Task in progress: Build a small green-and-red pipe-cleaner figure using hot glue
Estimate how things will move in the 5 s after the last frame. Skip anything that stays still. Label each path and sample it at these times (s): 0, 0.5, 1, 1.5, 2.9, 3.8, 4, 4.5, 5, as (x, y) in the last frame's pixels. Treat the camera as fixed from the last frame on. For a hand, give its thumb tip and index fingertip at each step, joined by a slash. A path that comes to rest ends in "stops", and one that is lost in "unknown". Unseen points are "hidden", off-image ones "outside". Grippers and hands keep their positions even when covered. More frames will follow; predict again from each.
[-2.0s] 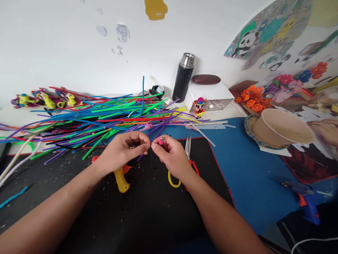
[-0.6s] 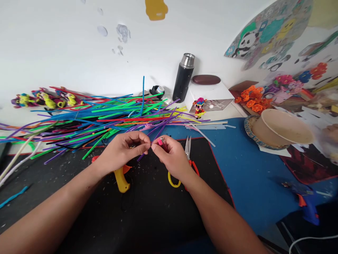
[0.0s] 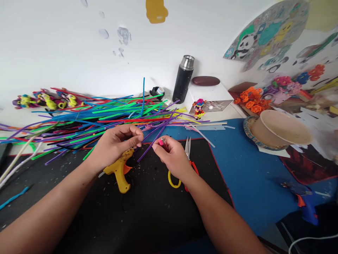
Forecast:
left hand: (148, 138)/(142, 140) (147, 139)/(144, 140) (146, 139)/(144, 142) (151, 147)/(150, 149) (151, 146)/(150, 150) (138, 124)/(153, 128) (138, 124)/(153, 128) (150, 138)/(150, 137) (155, 144)/(151, 147)

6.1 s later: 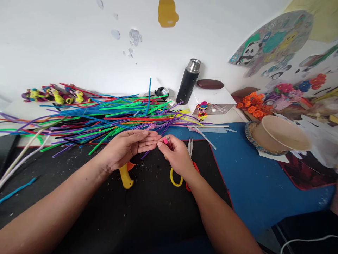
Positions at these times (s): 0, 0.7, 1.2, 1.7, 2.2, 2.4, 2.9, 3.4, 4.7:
left hand: (150, 132)/(156, 134) (149, 133)/(156, 135) (149, 131)/(156, 134) (145, 129)/(153, 131) (126, 115)/(137, 117) (122, 112)/(133, 115) (120, 111)/(131, 113) (122, 112)/(132, 114) (126, 114)/(136, 116)

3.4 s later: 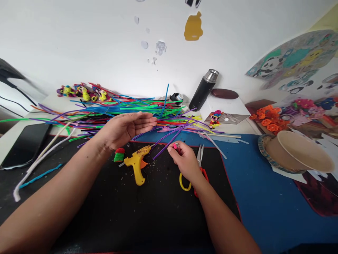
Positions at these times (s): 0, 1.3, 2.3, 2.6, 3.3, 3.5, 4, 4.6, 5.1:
pink lighter: (175, 146) (175, 146) (177, 145) (177, 145) (175, 146) (174, 146) (165, 152) (137, 180) (119, 169)
left hand: (143, 114)/(151, 116) (146, 116)/(154, 118) (167, 146)/(164, 149) unknown
right hand: (168, 148)/(170, 151) (168, 148)/(170, 153) (170, 146)/(171, 151) (170, 146)/(171, 151) (165, 146)/(169, 150) (164, 146)/(168, 151) (154, 154)/(161, 157) (123, 189)/(129, 189) (107, 176)/(112, 177)

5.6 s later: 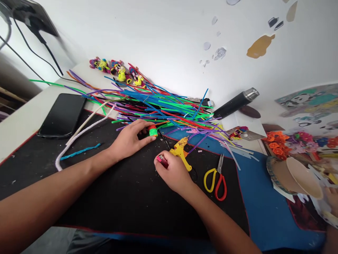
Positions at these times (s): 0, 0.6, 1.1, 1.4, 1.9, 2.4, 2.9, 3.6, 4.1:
pink lighter: (161, 159) (157, 158) (165, 153) (172, 141) (168, 172) (199, 163) hidden hidden hidden
yellow hot glue gun: (180, 150) (180, 150) (180, 150) (180, 150) (180, 150) (180, 150) (181, 151) (194, 147) (214, 146)
right hand: (156, 162)/(157, 164) (153, 160)/(155, 163) (156, 156)/(158, 160) (164, 140)/(163, 148) (161, 174)/(163, 174) (195, 165)/(195, 162) (174, 163)/(183, 152) (189, 154)/(189, 149) (208, 150)/(200, 150)

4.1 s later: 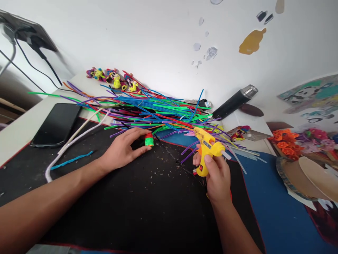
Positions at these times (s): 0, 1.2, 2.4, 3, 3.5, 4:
yellow hot glue gun: (207, 148) (173, 141) (171, 143) stops
right hand: (204, 153)/(197, 153) (170, 154)/(168, 172) (167, 157)/(170, 177) stops

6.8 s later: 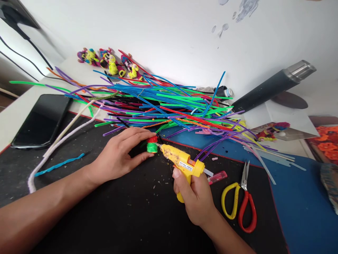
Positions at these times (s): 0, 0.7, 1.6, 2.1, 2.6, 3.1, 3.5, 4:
yellow hot glue gun: (182, 164) (183, 162) (159, 181) (150, 186) (163, 197) (163, 199) (167, 161) (167, 160)
green-and-red pipe-cleaner figure: (152, 145) (151, 143) (149, 138) (147, 136) (148, 137) (148, 137) (149, 138) (150, 140)
left hand: (153, 152)/(156, 137) (152, 150)/(155, 135) (153, 150)/(153, 130) (152, 148)/(152, 129) (152, 148)/(153, 131) stops
right hand: (174, 169)/(179, 191) (175, 166)/(179, 188) (175, 189)/(176, 180) (152, 177)/(152, 180) (152, 173)/(154, 175) (149, 173)/(152, 174) (151, 173)/(153, 174) (152, 172)/(153, 172)

